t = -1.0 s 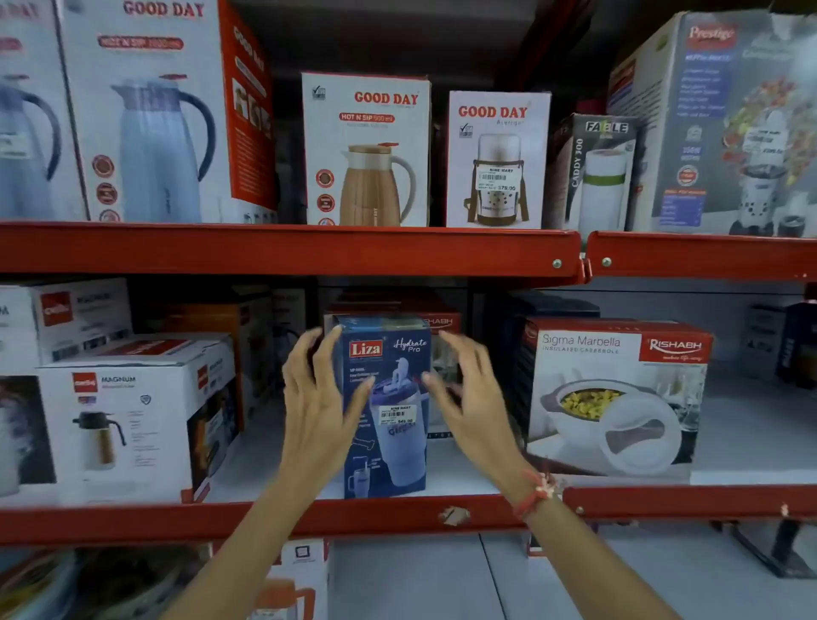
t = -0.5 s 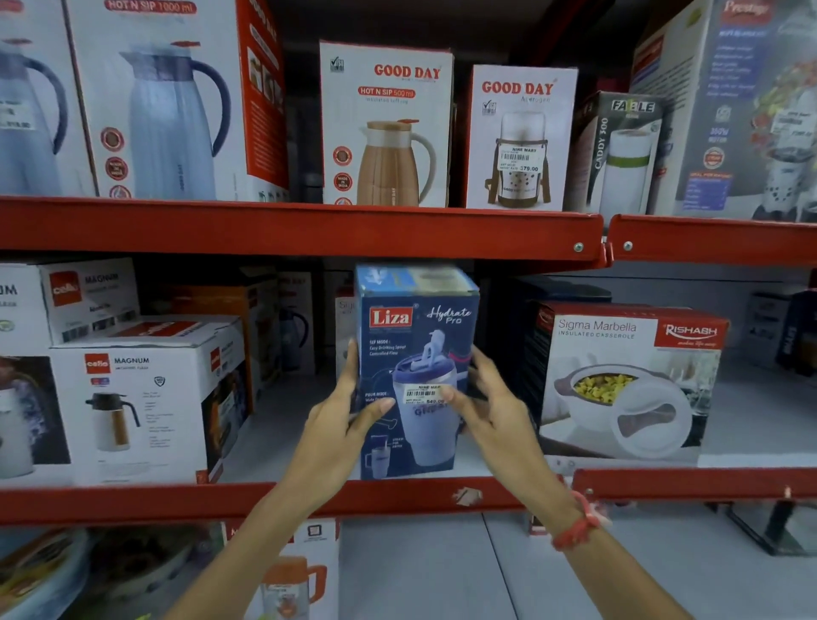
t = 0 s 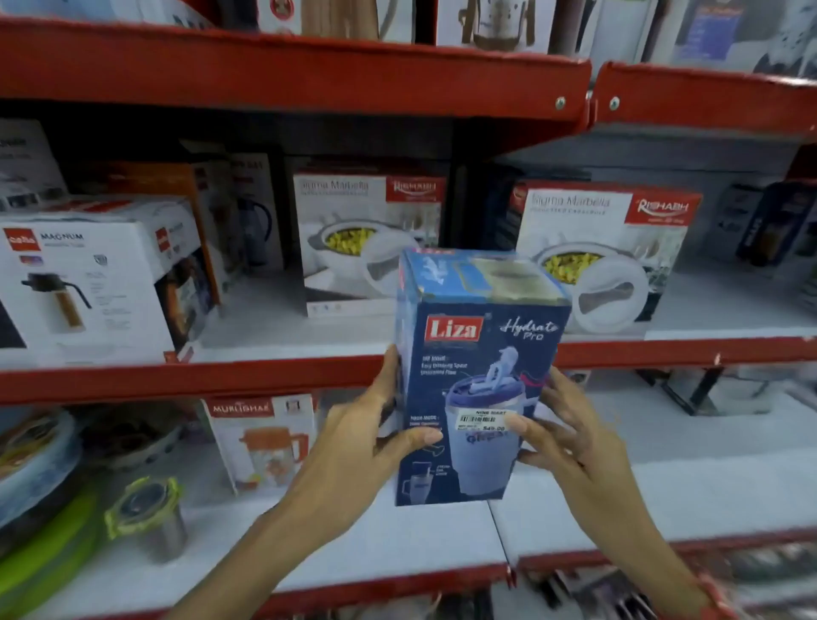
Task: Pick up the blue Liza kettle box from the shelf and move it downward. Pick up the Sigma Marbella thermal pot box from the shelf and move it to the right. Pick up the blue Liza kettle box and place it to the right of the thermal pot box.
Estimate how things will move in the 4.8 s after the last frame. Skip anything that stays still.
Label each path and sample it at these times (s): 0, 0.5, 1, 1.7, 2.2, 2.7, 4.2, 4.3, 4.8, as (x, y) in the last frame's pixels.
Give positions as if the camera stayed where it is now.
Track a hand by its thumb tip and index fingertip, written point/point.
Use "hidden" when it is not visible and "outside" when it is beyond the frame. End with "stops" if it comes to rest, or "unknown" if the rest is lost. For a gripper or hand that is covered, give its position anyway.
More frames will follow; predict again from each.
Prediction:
blue Liza Hydrate Pro box: (475, 378) (474, 458) (474, 471) (477, 452) (477, 452) (477, 452) (477, 452) (477, 452) (475, 471)
Sigma Marbella casserole box: (603, 258) (603, 258) (603, 258) (603, 258) (576, 244) (525, 284) (383, 265) stops
left hand: (437, 424)/(407, 331) (446, 510)/(434, 456) (458, 517)/(442, 461) (547, 268)/(489, 234) (509, 243)/(483, 207) (424, 293)/(401, 231) (326, 301)/(290, 262) (352, 326)/(331, 290) (474, 503)/(437, 456)
right hand: (518, 419)/(531, 355) (508, 493)/(515, 458) (513, 497)/(510, 466) (646, 261)/(696, 233) (631, 239)/(623, 220) (614, 290)/(597, 246) (464, 288)/(478, 257) (487, 312)/(483, 295) (486, 498)/(504, 450)

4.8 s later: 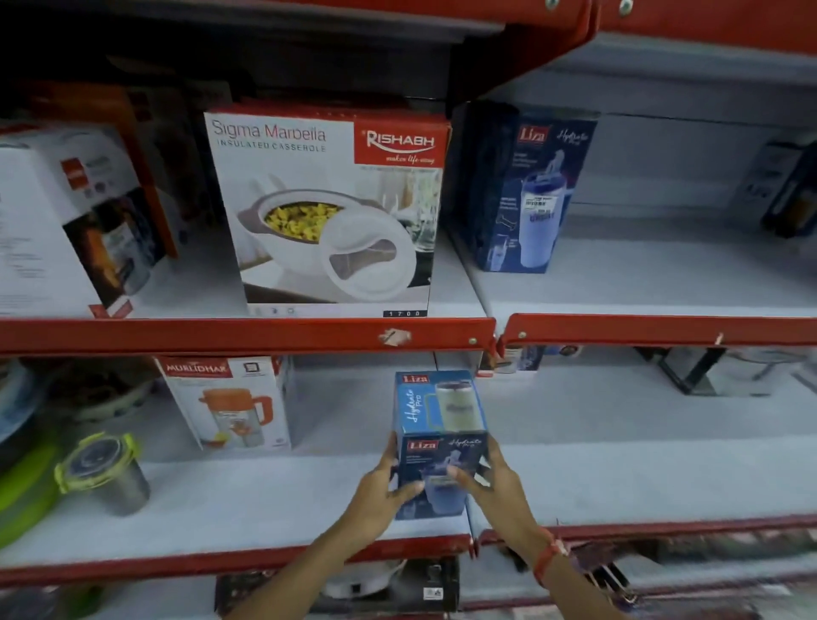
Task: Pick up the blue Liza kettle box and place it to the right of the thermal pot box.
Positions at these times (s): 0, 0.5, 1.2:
blue Liza Hydrate Pro box: (438, 445) (487, 466) (604, 282)
left hand: (432, 479)/(400, 427) (444, 481)/(448, 435) (544, 279)/(530, 210)
right hand: (448, 472)/(474, 424) (512, 473)/(518, 421) (663, 279)/(641, 227)

